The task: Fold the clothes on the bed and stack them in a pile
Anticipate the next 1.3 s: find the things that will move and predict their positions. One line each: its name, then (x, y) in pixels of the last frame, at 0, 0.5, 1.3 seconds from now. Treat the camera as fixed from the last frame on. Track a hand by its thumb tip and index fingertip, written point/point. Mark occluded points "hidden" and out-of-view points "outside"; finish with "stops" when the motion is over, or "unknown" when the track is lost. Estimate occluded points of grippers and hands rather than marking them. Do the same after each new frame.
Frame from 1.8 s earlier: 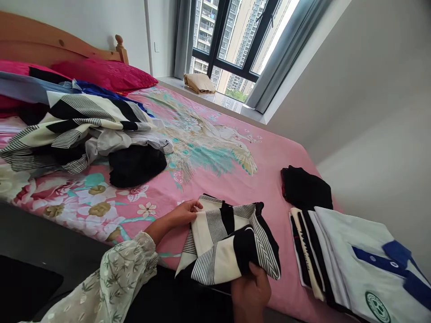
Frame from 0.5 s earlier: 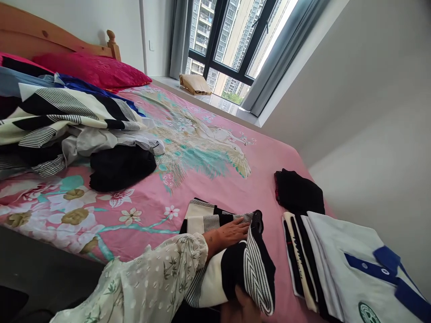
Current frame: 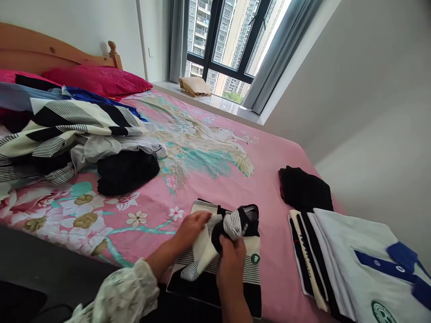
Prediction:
left hand: (206, 214)/(213, 216) (203, 204)/(203, 203) (183, 268)/(180, 256)
right hand: (218, 234)/(220, 223) (256, 246)/(257, 241) (259, 284)/(260, 298)

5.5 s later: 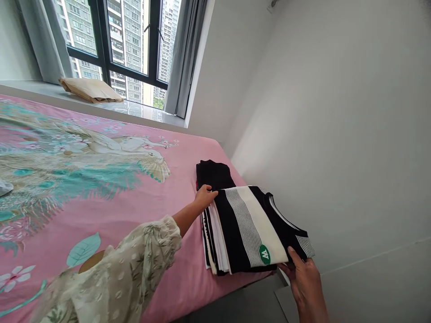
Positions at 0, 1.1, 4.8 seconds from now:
left hand: (219, 191)/(212, 188) (224, 248)/(220, 249) unknown
right hand: (286, 245)/(298, 256) (304, 247)/(324, 242) outside

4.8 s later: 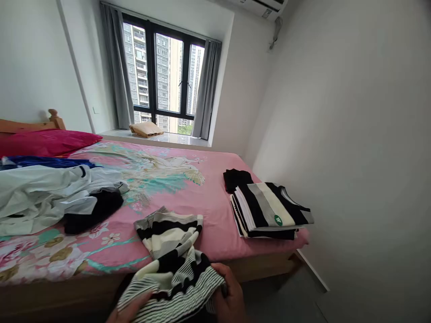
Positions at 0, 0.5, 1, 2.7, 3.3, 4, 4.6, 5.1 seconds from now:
black and cream striped shorts: (172, 265) (190, 283) (180, 272) (169, 263) (168, 259) (166, 251) (163, 250) (161, 255)
right hand: (215, 285)/(211, 268) (257, 297)/(261, 284) (246, 247)/(246, 239) (218, 304)/(220, 295) (221, 295)/(223, 282) (215, 291)/(212, 278) (210, 276)/(209, 265) (221, 278)/(217, 268)

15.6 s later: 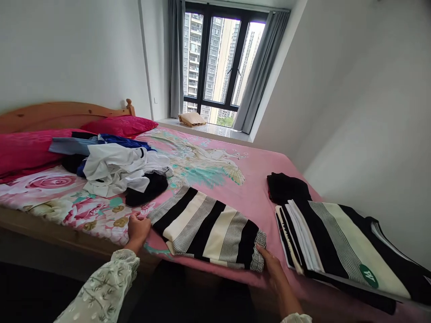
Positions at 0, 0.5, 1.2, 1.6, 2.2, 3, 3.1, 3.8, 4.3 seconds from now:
black and cream striped shorts: (207, 230) (207, 229) (205, 225) (211, 230) (204, 224) (222, 241) (225, 244) (194, 237) (197, 234)
left hand: (152, 219)/(147, 211) (177, 233)/(178, 221) (223, 237)/(221, 212) (181, 201)/(178, 194) (226, 216)/(225, 204) (267, 253)/(262, 235) (267, 256)/(262, 239) (196, 254)/(207, 248) (179, 235)/(180, 240)
right hand: (257, 245)/(254, 243) (255, 242)/(253, 241) (254, 243)/(256, 241) (255, 242)/(257, 242) (257, 237)/(256, 238) (286, 262)/(285, 254) (292, 267)/(290, 257) (203, 206)/(212, 207) (249, 233)/(254, 230)

